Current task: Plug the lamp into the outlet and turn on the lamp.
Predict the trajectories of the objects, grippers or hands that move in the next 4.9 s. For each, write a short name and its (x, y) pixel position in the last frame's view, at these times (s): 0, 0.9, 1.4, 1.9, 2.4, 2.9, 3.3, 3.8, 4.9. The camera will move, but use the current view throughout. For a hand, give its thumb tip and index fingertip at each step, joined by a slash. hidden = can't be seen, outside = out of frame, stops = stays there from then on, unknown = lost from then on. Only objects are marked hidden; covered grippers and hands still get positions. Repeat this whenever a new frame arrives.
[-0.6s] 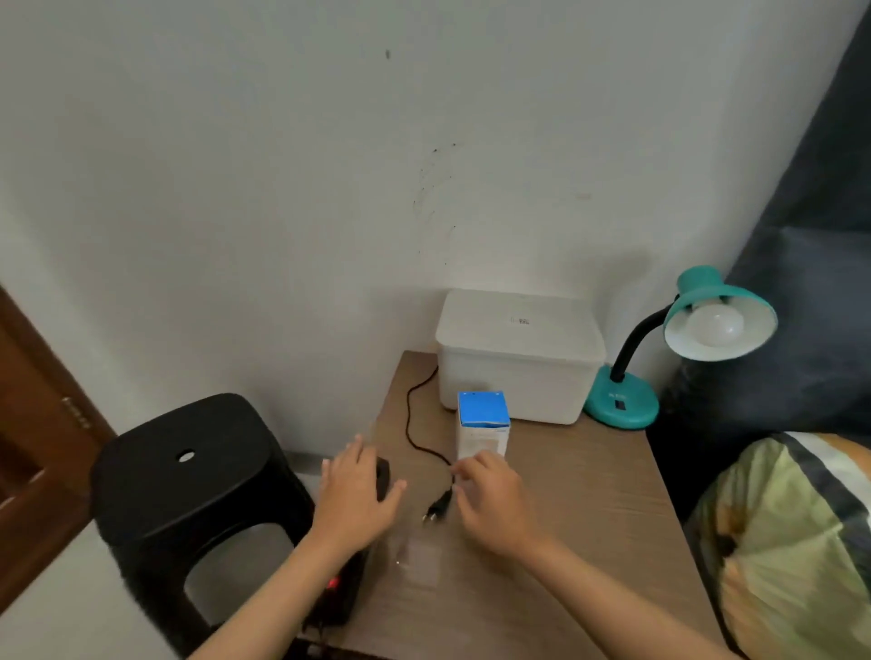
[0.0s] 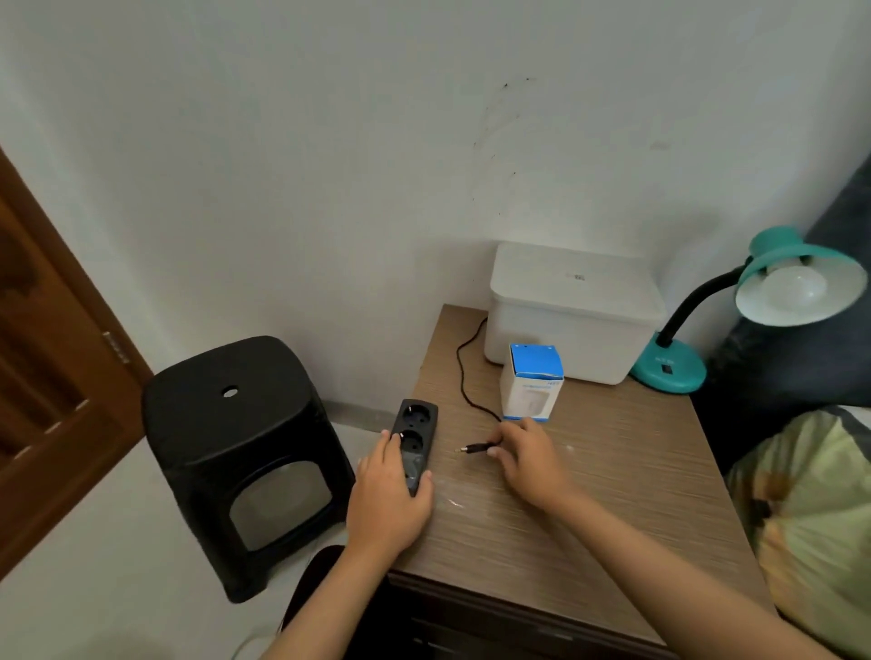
black lamp plug with cord: (480, 446) (428, 404) (417, 407) (419, 413) stops
left hand: (431, 466)/(396, 426) (428, 466)/(395, 426) (428, 466)/(395, 426) (430, 466)/(397, 425) (428, 465)/(397, 426) (428, 467)/(398, 430) (531, 486)/(511, 447) (665, 459)/(642, 413) (660, 458)/(640, 412)
right hand: (490, 449)/(491, 442) (424, 410)/(419, 400) (413, 407)/(416, 397) (416, 415)/(416, 413) (413, 411)/(420, 409) (422, 417)/(424, 404) (566, 448)/(563, 436) (661, 403)/(677, 381) (668, 387)/(669, 364)

